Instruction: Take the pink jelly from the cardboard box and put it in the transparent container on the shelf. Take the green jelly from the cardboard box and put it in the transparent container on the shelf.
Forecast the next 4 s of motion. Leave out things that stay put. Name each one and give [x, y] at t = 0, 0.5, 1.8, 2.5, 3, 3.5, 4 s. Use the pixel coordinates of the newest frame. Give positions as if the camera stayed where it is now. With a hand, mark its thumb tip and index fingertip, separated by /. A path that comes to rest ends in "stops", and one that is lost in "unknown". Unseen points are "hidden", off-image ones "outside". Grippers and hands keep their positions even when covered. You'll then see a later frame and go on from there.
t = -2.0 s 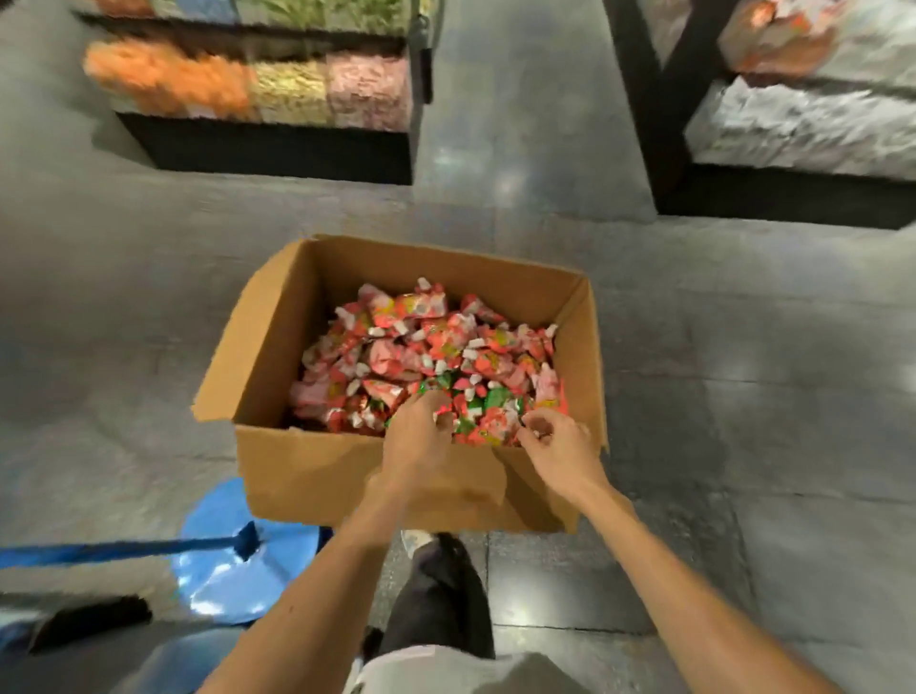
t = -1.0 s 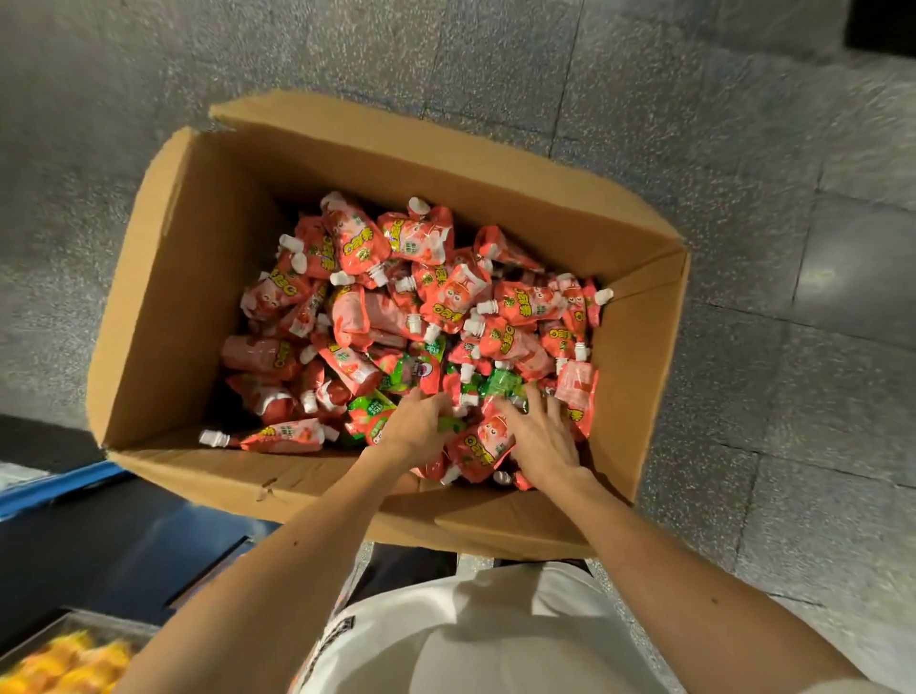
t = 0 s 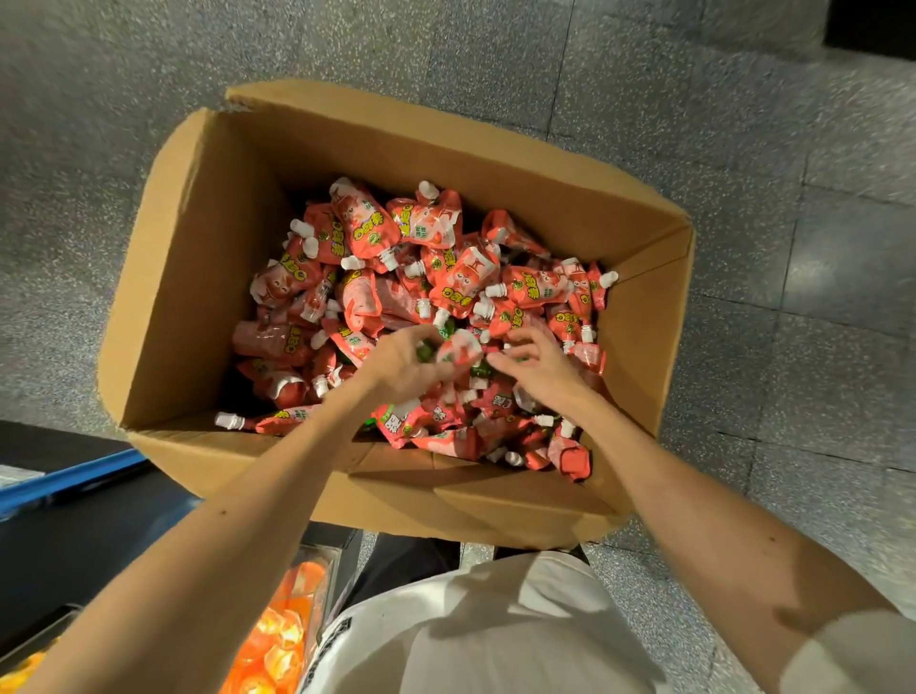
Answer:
pink jelly pouch: [457, 361] [435, 373] outside hidden hidden hidden hidden
red and green jelly pouch: hidden hidden [298, 436] outside hidden hidden hidden
left hand: [460, 368]/[448, 350] [441, 373]/[432, 369] outside/[70, 419] unknown
right hand: [485, 362]/[503, 339] [509, 446]/[510, 411] [364, 333]/[339, 333] unknown

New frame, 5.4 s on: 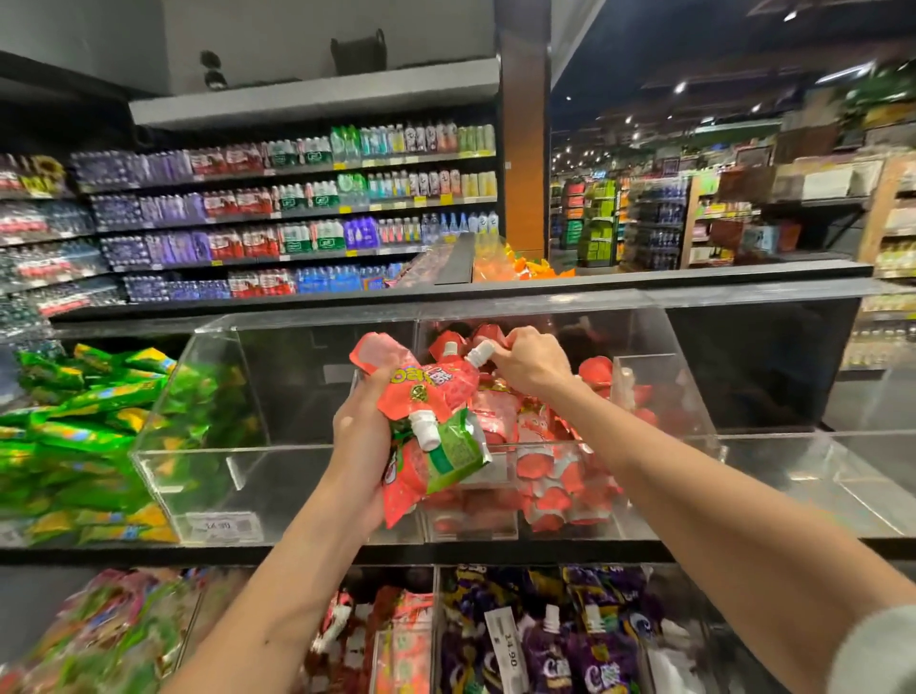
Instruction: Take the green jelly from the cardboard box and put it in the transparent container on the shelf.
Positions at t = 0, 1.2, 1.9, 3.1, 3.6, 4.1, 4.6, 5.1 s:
pink jelly pouch: [398, 379] [499, 317] [556, 348] hidden hidden hidden hidden hidden
red and green jelly pouch: [449, 385] [543, 391] [593, 394] [690, 441] outside [822, 395] [757, 407] [698, 467]
red and green jelly pouch: [432, 462] [570, 463] [631, 451] [729, 515] outside outside [813, 398] [758, 454]
left hand: [408, 371]/[422, 384] [520, 315]/[504, 302] [553, 389]/[559, 355] [724, 433]/[713, 413] outside/[890, 406] [834, 369]/[773, 374] [758, 371]/[763, 368] [695, 447]/[679, 438]
right hand: [483, 338]/[504, 363] [561, 381]/[557, 390] [613, 372]/[604, 386] [694, 414]/[679, 422] outside outside [799, 416]/[765, 379] [764, 480]/[736, 440]

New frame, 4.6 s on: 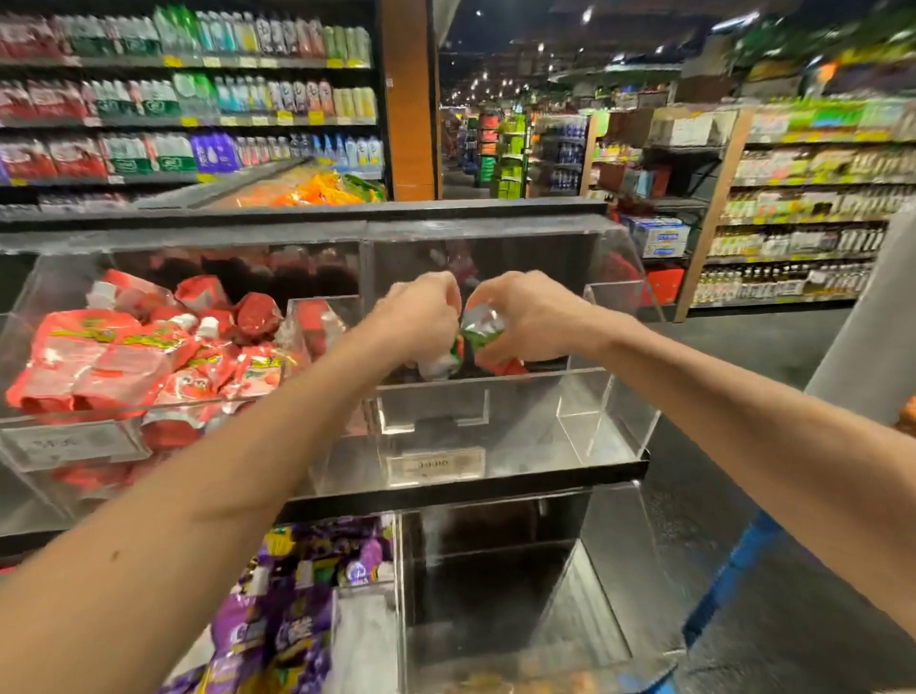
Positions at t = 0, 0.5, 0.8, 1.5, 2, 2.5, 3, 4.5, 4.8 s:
red and green jelly pouch: [441, 352] [429, 413] [422, 417] [422, 414] [582, 433] hidden hidden hidden hidden
red and green jelly pouch: [490, 341] [468, 404] [464, 411] [458, 407] [447, 390] stops
left hand: [446, 312]/[457, 309] [429, 393]/[426, 383] [441, 428]/[433, 400] [427, 406]/[437, 376] [619, 512]/[628, 508] outside outside outside outside
right hand: [480, 360]/[465, 321] [481, 423]/[474, 384] [468, 420]/[471, 406] [455, 389]/[461, 379] [658, 589]/[646, 574] outside outside outside outside

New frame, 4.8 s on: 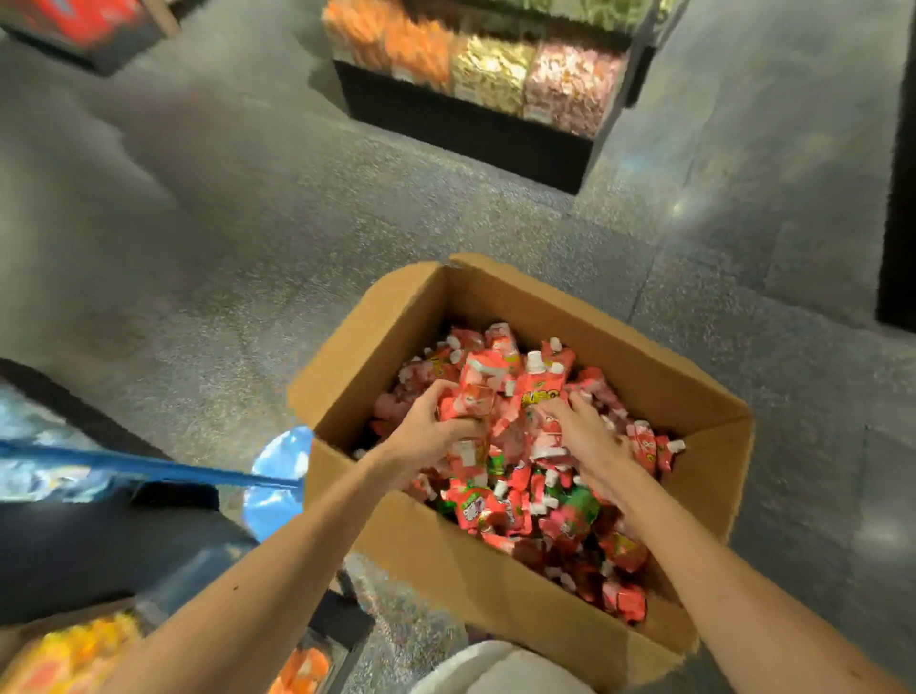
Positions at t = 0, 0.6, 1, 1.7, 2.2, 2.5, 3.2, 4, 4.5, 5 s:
pink jelly pouch: [467, 436] outside hidden hidden hidden hidden hidden hidden hidden hidden
pink jelly pouch: [541, 401] outside hidden hidden hidden hidden hidden hidden hidden hidden
right hand: [539, 398]/[553, 385] outside unknown

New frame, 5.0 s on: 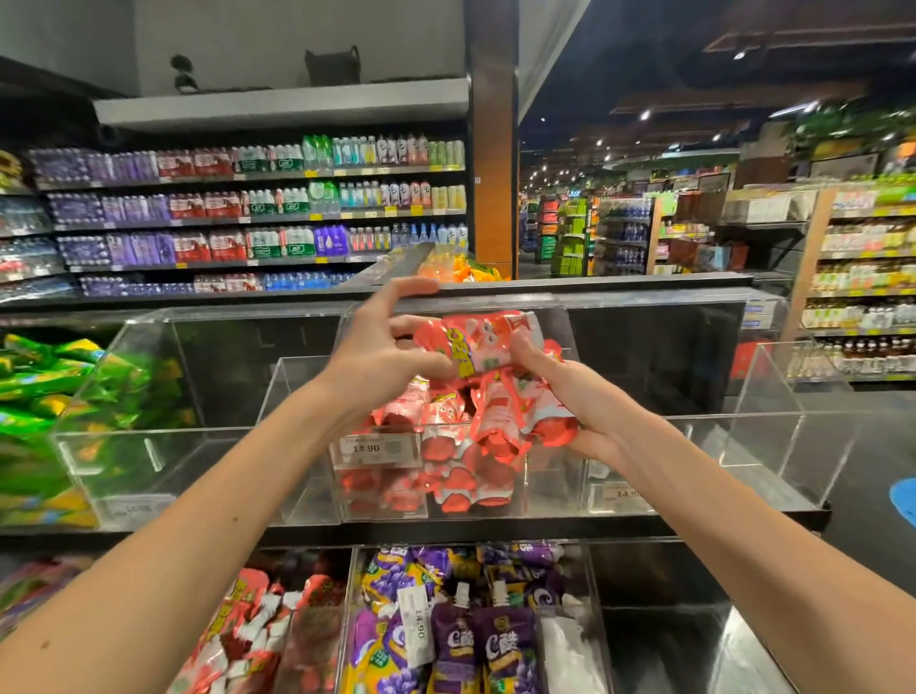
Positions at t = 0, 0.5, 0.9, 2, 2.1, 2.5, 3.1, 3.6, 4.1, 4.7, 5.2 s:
pink jelly pouch: [477, 345] [431, 354] [455, 373] hidden hidden hidden hidden hidden hidden hidden hidden
pink jelly pouch: [498, 422] [515, 407] [520, 402] [484, 385] [484, 390] [486, 388] hidden hidden hidden hidden hidden
pink jelly pouch: [548, 403] [558, 385] [566, 381] [573, 371] [564, 378] [528, 380] [498, 332] [505, 337] [502, 351] hidden hidden
left hand: [455, 372]/[442, 286] [432, 322]/[416, 299] [467, 371]/[455, 354] [495, 378]/[475, 369] [493, 380]/[480, 374] [531, 430]/[506, 350] [501, 332]/[494, 302] [502, 332]/[487, 337] [489, 358]/[496, 345] outside outside
right hand: [505, 340]/[490, 365] [519, 351]/[515, 360] [529, 351]/[530, 353] [552, 347]/[548, 352] [544, 349]/[542, 354] [500, 347]/[505, 357] [505, 287]/[521, 314] [518, 332]/[512, 320] [506, 364]/[521, 366] outside unknown

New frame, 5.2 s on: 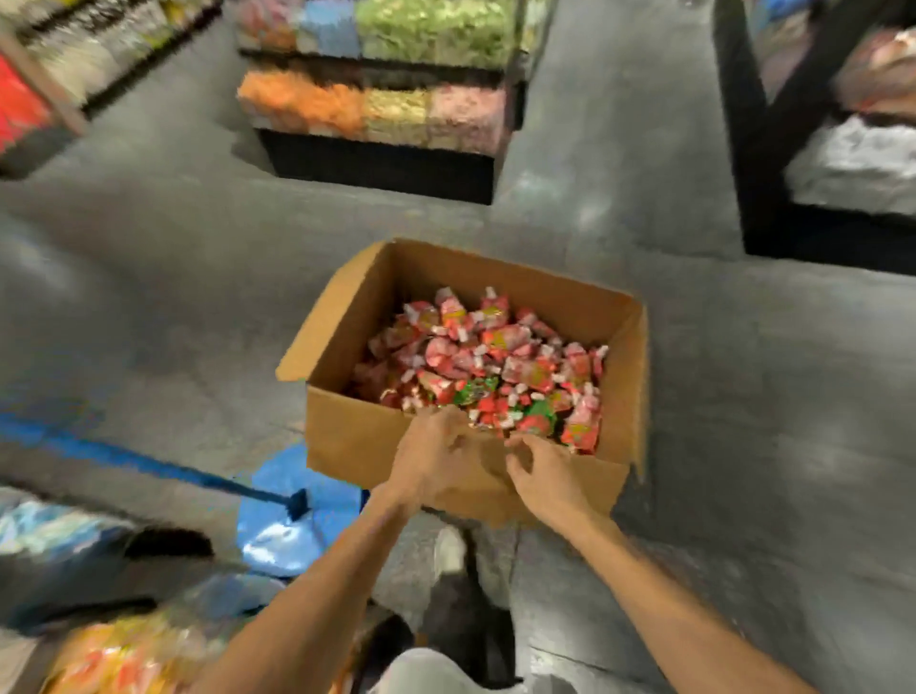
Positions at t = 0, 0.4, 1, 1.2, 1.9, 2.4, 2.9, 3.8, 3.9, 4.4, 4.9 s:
bunch of pink and green jelly pouches: hidden hidden hidden hidden [480, 403] [478, 393] [501, 347] outside hidden hidden hidden
left hand: [461, 442]/[467, 431] [502, 418]/[497, 411] [520, 453]/[501, 450] [520, 426]/[502, 441] [472, 401]/[461, 425] [471, 378]/[468, 400] [461, 316]/[471, 336] unknown
right hand: [509, 454]/[503, 445] [553, 424]/[558, 421] [550, 441]/[540, 399] [551, 445]/[541, 431] [484, 385]/[493, 398] [481, 380]/[487, 393] [524, 343]/[528, 354] outside outside unknown

